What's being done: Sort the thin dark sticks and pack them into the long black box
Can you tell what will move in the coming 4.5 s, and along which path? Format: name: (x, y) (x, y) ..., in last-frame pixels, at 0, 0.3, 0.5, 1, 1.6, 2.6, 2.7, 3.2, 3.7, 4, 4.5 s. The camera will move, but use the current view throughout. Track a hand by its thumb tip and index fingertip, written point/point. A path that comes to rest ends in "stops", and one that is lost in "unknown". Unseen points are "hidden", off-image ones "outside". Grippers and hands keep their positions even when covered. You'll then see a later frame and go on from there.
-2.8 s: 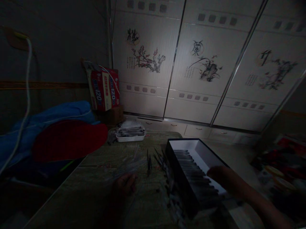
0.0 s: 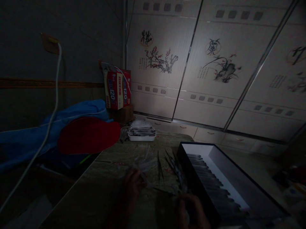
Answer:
clear plastic sleeve: (138, 173) (139, 174) (144, 178) (143, 175) (148, 180) (150, 180) stops
thin dark stick: hidden (163, 186) (156, 184) hidden hidden hidden hidden hidden hidden hidden hidden
left hand: (140, 174)/(138, 170) (140, 174)/(137, 172) (149, 178)/(147, 176) (145, 174)/(143, 174) (149, 175)/(145, 178) (152, 177)/(149, 178) stops

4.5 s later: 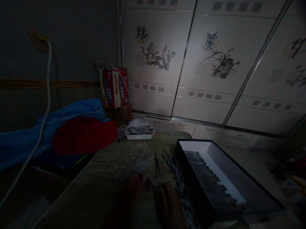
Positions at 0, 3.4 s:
clear plastic sleeve: (147, 179) (148, 187)
right hand: (161, 191)/(157, 196) (152, 197)/(151, 203)

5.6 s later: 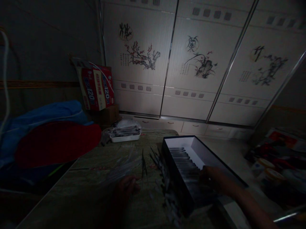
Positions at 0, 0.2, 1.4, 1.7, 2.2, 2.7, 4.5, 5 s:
clear plastic sleeve: hidden hidden hidden hidden hidden hidden (116, 170) (124, 176)
thin dark stick: (143, 167) (143, 167) (143, 166) (145, 167) (136, 175) (139, 172) (126, 180) hidden
left hand: (136, 178)/(137, 180) (136, 178)/(137, 180) (123, 175)/(126, 175) (124, 176)/(127, 176) (126, 178)/(129, 178) (132, 183)/(135, 179) (121, 172)/(123, 173) (128, 177)/(128, 179)

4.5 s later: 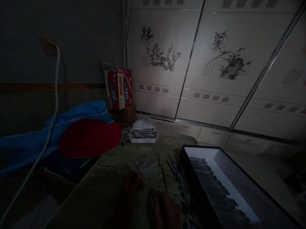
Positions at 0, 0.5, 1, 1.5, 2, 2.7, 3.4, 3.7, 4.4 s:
clear plastic sleeve: (136, 173) (143, 179) (143, 181) (144, 179) (143, 180) (145, 180) stops
left hand: (141, 176)/(142, 177) (147, 182)/(147, 184) (144, 178)/(144, 179) (148, 179)/(147, 181) (147, 180)/(145, 180) unknown
right hand: (157, 199)/(155, 195) (173, 192)/(169, 185) (187, 180)/(183, 181) (181, 186)/(177, 184) unknown

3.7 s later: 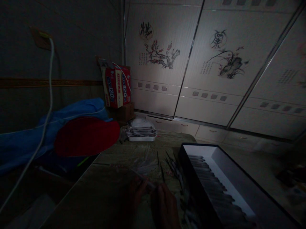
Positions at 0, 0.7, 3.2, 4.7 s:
right hand: (158, 200)/(157, 189) (156, 191)/(155, 188) (158, 190)/(156, 186) (158, 194)/(156, 188)

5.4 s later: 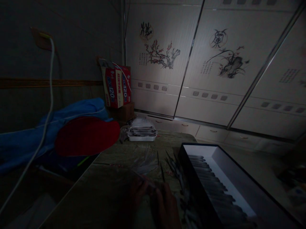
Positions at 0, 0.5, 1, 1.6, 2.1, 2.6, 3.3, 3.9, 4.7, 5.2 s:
clear plastic sleeve: (146, 180) (147, 181) (163, 177) (161, 179) (152, 180) (152, 182) (148, 187) (146, 188) stops
left hand: (147, 181)/(148, 181) (151, 184)/(150, 184) (134, 173)/(136, 172) (123, 165)/(123, 163) (140, 171)/(141, 170) (140, 177)/(140, 174) (137, 171)/(140, 175) (140, 174)/(141, 171) (141, 178)/(142, 177) (140, 177)/(142, 177)
right hand: (159, 195)/(156, 189) (156, 194)/(155, 185) (165, 195)/(164, 185) (163, 199)/(160, 191) (159, 195)/(158, 189) (159, 193)/(155, 191) (155, 197)/(151, 199) (153, 200)/(151, 197) (154, 196)/(154, 192) (153, 197)/(152, 194)

